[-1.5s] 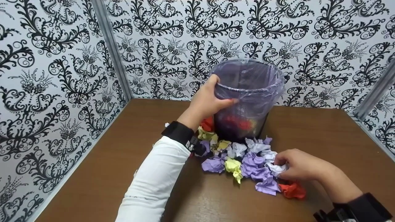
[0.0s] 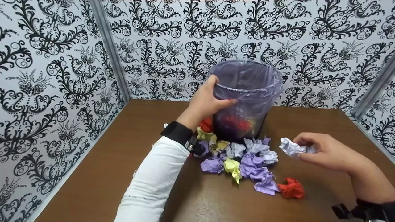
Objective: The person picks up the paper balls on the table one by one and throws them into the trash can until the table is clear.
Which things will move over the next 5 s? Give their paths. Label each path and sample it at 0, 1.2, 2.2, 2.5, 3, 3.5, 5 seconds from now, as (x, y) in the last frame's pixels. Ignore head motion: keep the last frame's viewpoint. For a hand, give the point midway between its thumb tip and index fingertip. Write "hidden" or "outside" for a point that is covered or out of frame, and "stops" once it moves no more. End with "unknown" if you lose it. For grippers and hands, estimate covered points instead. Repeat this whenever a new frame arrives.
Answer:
large white paper ball: (295, 148) (301, 85) (259, 52) (250, 61) (241, 81) hidden hidden
right hand: (296, 153) (305, 93) (264, 57) (254, 65) (247, 85) (250, 83) (291, 191)

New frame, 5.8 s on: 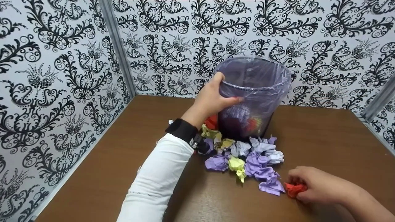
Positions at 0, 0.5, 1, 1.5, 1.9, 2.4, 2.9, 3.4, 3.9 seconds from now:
red paper ball: (296, 189) (300, 186) (313, 161) (323, 109) (313, 72) (292, 46) (274, 55) (263, 71) hidden
right hand: (295, 193) (299, 191) (310, 169) (315, 117) (306, 79) (284, 51) (270, 62) (263, 76) (262, 74)

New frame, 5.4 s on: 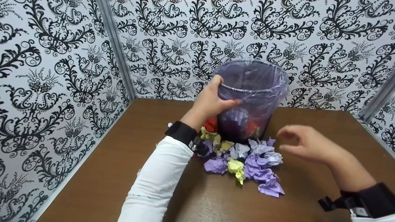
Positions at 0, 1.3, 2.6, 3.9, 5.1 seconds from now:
small white paper ball: (273, 158) (274, 160) (279, 154) (316, 112) (280, 43)
right hand: (280, 144) (275, 163) (283, 157) (318, 116) (280, 45)

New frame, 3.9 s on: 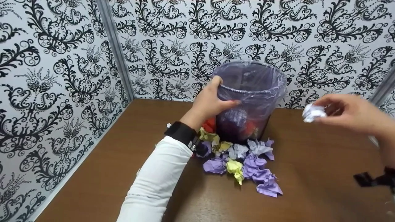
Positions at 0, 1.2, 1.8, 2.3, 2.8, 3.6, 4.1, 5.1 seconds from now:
small white paper ball: (314, 113) (278, 44) (256, 67) (252, 83) hidden hidden hidden hidden
right hand: (315, 117) (278, 47) (257, 69) (255, 80) (261, 76) (276, 134) (270, 149) (270, 153)

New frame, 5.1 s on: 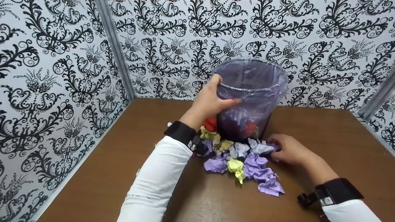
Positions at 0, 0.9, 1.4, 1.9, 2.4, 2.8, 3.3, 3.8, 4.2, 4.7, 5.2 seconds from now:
purple paper ball: (272, 147) (296, 132) (303, 109) (305, 75) (287, 55) (264, 52) (252, 67) (252, 83) hidden hidden hidden
right hand: (271, 151) (297, 135) (305, 112) (305, 79) (284, 58) (263, 55) (254, 71) (253, 75) (253, 75) (268, 103) (260, 142)

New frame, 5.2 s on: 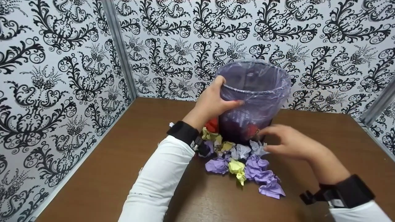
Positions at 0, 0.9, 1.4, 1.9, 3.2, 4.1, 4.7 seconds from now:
pointed white paper ball: (259, 149) (260, 150) (260, 150) (262, 148) (273, 133) (290, 92) (270, 57)
right hand: (262, 144) (260, 152) (261, 152) (264, 147) (279, 135) (303, 97) (278, 58)

